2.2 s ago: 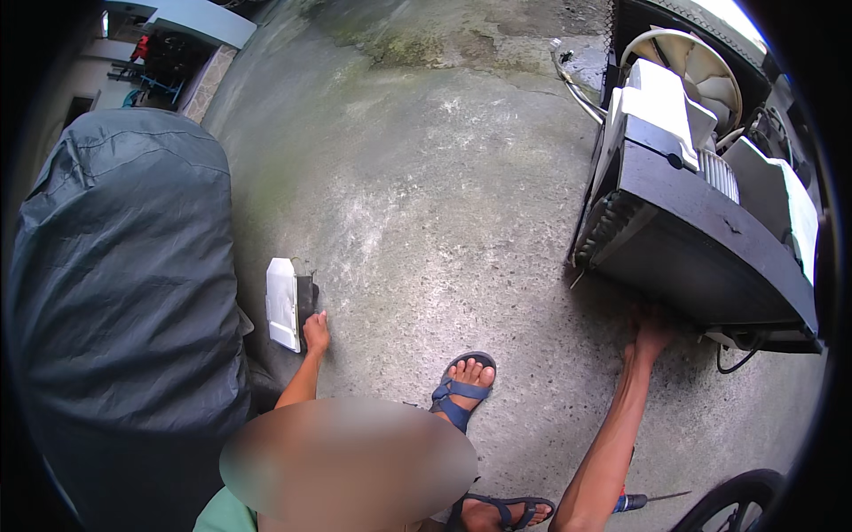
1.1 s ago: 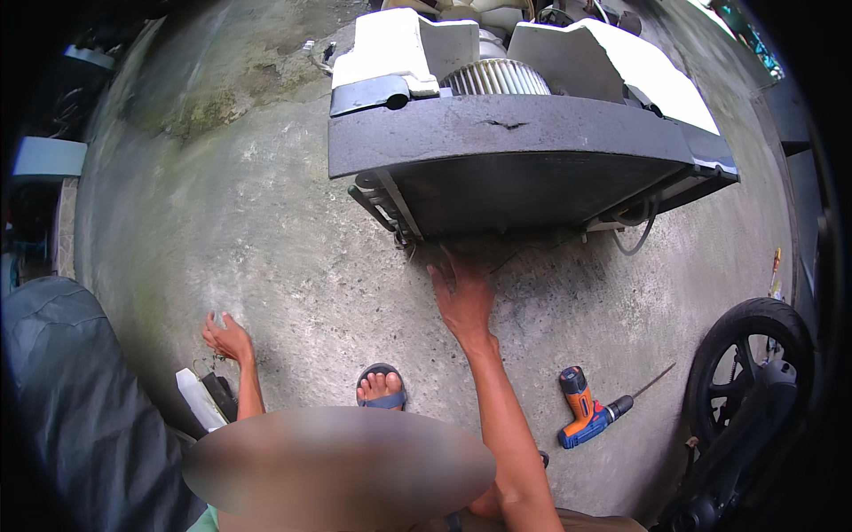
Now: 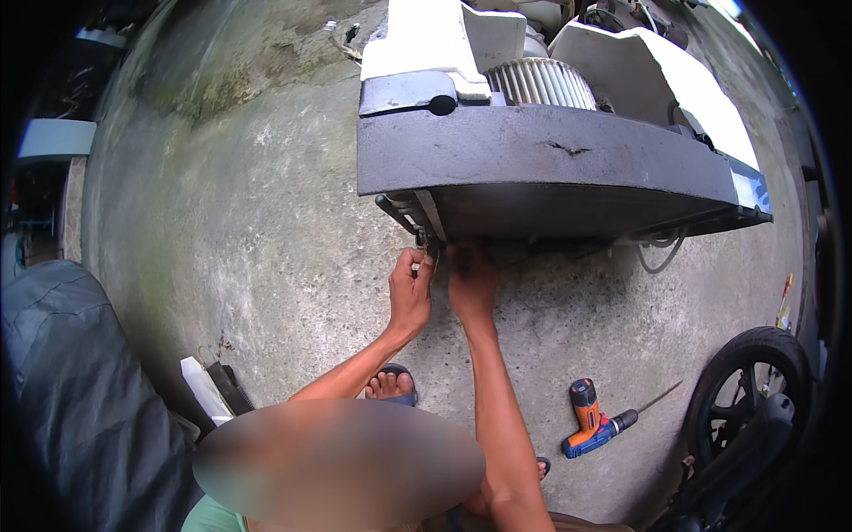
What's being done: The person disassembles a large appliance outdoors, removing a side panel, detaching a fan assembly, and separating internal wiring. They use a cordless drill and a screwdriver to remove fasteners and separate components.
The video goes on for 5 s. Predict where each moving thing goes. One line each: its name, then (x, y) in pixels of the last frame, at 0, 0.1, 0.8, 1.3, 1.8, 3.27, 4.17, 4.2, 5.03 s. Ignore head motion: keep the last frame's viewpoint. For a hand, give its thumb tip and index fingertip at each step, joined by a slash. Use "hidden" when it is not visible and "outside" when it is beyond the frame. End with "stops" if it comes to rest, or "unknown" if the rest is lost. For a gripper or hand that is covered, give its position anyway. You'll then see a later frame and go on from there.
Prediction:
thin black sensor wire: hidden hidden hidden (460, 276) (468, 287) (495, 308) (576, 286) (571, 281) (382, 236)
left hand: (425, 252)/(425, 264) (421, 258)/(424, 267) (423, 247)/(416, 243) (435, 250)/(423, 241) (439, 253)/(425, 242) (423, 231)/(420, 214) (226, 302)/(221, 299) (218, 307)/(212, 305) (252, 305)/(226, 288)
right hand: (452, 249)/(455, 245) (451, 248)/(455, 245) (452, 256)/(450, 252) (461, 272)/(463, 263) (471, 279)/(472, 270) (488, 307)/(489, 307) (534, 276)/(531, 276) (539, 265)/(536, 267) (603, 323)/(617, 315)

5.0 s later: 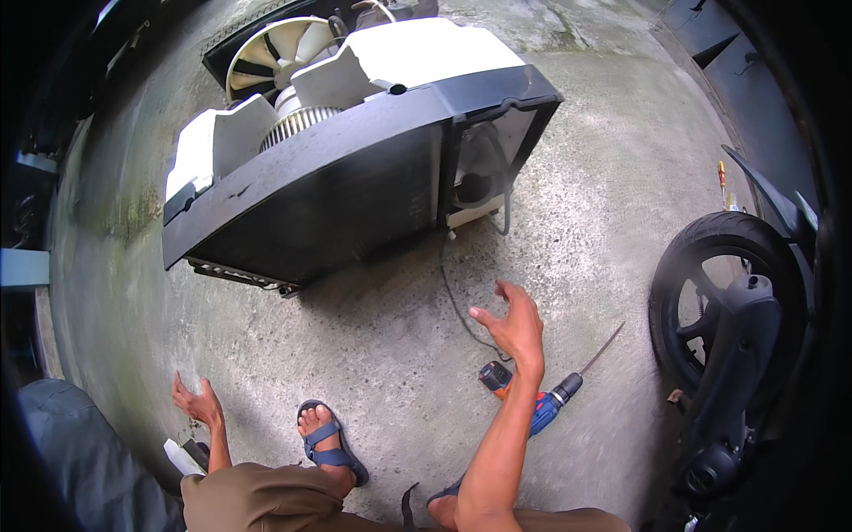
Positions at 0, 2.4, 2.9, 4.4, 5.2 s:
gray metal control box with power cord: (479, 180) hidden (342, 233) (335, 258) (348, 259)
left hand: (199, 382)/(175, 372) (261, 397)/(288, 397) (331, 254)/(313, 240) (346, 264)/(349, 262) (341, 267)/(344, 264)
right hand: (481, 303)/(500, 290) (391, 255)/(396, 253) (391, 249)/(393, 236) (407, 208)/(389, 205) (391, 213)/(371, 213)

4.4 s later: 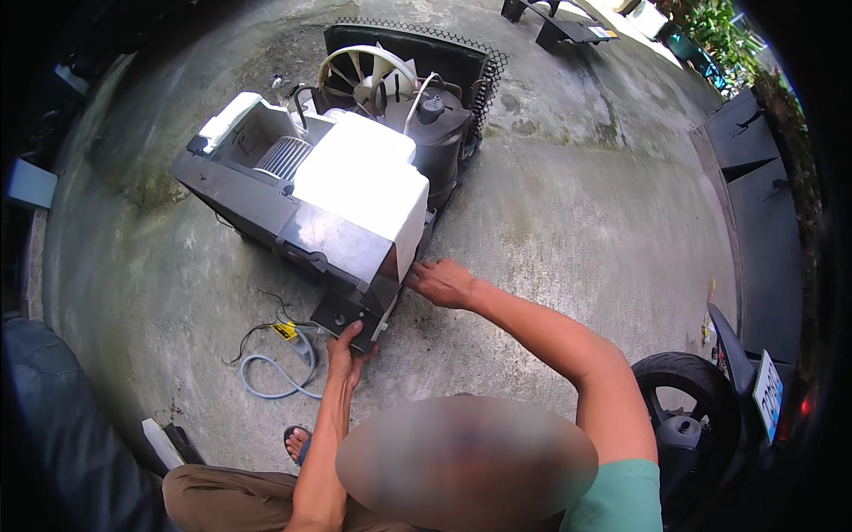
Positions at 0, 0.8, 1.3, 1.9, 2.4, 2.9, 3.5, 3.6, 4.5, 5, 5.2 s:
gray metal control box with power cord: (349, 317) (361, 328) (329, 351) (357, 355) (357, 359) (363, 367) (368, 359) (371, 359) (380, 359) (345, 390) (331, 396)
left hand: (358, 325)/(359, 318) (354, 328)/(354, 319) (336, 361)/(335, 345) (367, 391)/(348, 362) (357, 386)/(349, 361) (367, 389)/(356, 369) (369, 385)/(360, 363) (371, 384)/(365, 363) (376, 384)/(367, 365) (343, 412)/(333, 394) (318, 424)/(310, 405)
right hand: (422, 286)/(406, 277) (405, 281)/(387, 276) (413, 284)/(405, 278) (417, 312)/(394, 308) (416, 329)/(406, 325) (422, 332)/(409, 316) (416, 318)/(409, 315) (418, 316)/(412, 313) (420, 316)/(418, 315) (423, 306)/(421, 302) (430, 304)/(424, 295)

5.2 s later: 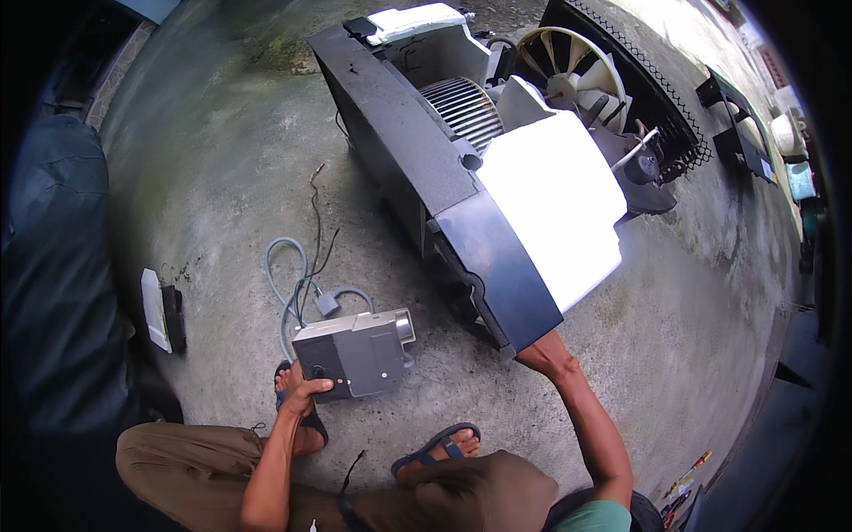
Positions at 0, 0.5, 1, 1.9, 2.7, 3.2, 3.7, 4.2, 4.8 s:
gray metal control box with power cord: (351, 355) (222, 361) (213, 367) hidden (214, 373) stops
yellow and black screwdriver: hidden hidden hidden hidden (459, 487) (488, 489) stops
left hand: (326, 382)/(326, 354) (198, 375)/(207, 359) (181, 336)/(179, 326) (185, 380)/(202, 337) (229, 420)/(234, 383) (310, 490)/(303, 452) (517, 440)/(490, 402) (554, 221)/(457, 149) (571, 222)/(467, 146)
right hand: (504, 335)/(504, 321) (457, 440)/(478, 425) (446, 440)/(465, 425) outside (433, 510)/(440, 506) (431, 520)/(449, 507) (624, 470)/(626, 451) (614, 122)/(596, 96) (539, 134)/(496, 106)

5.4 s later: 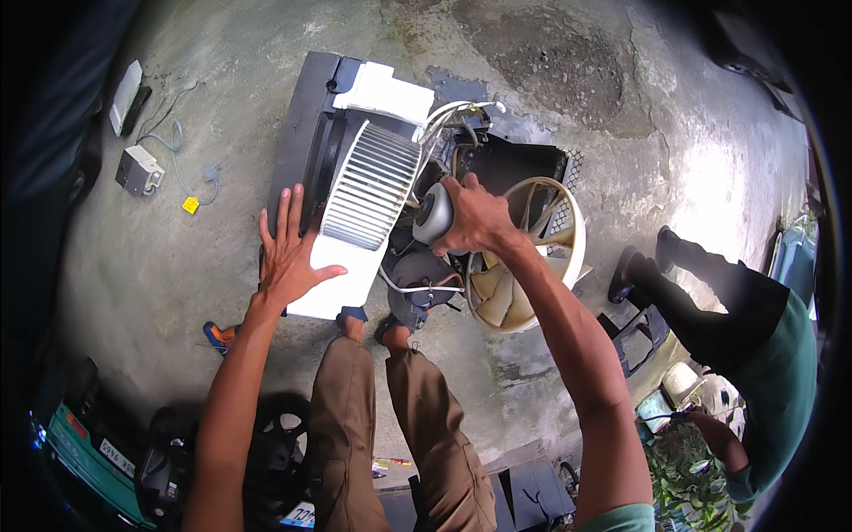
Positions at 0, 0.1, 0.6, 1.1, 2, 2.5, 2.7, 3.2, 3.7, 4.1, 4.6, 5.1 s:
fan motor assembly with blower wheel and blades: (439, 215) (438, 221) (451, 390) (477, 482) (483, 437) (488, 440) (496, 440) (501, 439) (488, 447) (476, 453) (446, 433) (402, 419)
white wiring harness: (433, 126) (433, 126) (433, 126) (433, 126) (433, 126) (433, 126) (433, 126) (429, 126) (428, 129) (420, 262) (444, 399) (405, 347)
left hand: (341, 273)/(324, 203) (340, 272)/(322, 203) (313, 263)/(299, 222) (363, 313)/(374, 319) (385, 288)/(379, 287) (371, 305)/(352, 305) (390, 309)/(374, 304) (419, 150)/(420, 108) (427, 139)/(416, 129) (413, 266)/(413, 255) (429, 383)/(432, 377) (406, 386)/(383, 365)
right hand: (446, 251)/(447, 187) (444, 259)/(450, 195) (454, 428)/(463, 345) (468, 513)/(483, 449) (477, 468)/(496, 412) (484, 474)/(504, 417) (489, 472)/(509, 421) (487, 461)/(507, 421) (479, 459)/(496, 430) (465, 469)/(490, 444) (434, 444)/(458, 429) (401, 419)/(409, 419)

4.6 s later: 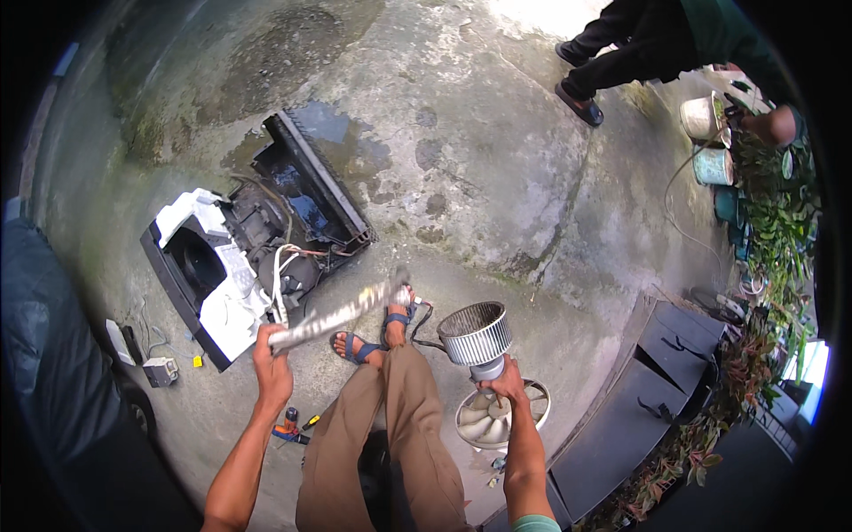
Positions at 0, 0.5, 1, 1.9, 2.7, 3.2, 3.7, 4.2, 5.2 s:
fan motor assembly with blower wheel and blades: (489, 368) (470, 386) (466, 388) (463, 376) stops
white wiring harness: (293, 335) (225, 323) (260, 379) (179, 250) (194, 260) (191, 255) (183, 257) (167, 259) (165, 255)
left hand: (282, 331)/(284, 327) (240, 341)/(238, 341) (284, 370)/(275, 366) (188, 247)/(199, 259) (181, 249)/(183, 256) (187, 249)/(188, 255) (192, 258)/(185, 252) (188, 261)/(180, 255) (187, 263)/(180, 259)
right hand: (479, 387)/(499, 355) (461, 387)/(478, 382) (458, 388)/(478, 383) (419, 336)/(428, 327) (324, 253)/(319, 251) (306, 247)/(302, 246) (341, 282)/(338, 282) (342, 270)/(340, 271) (334, 266)/(333, 270)

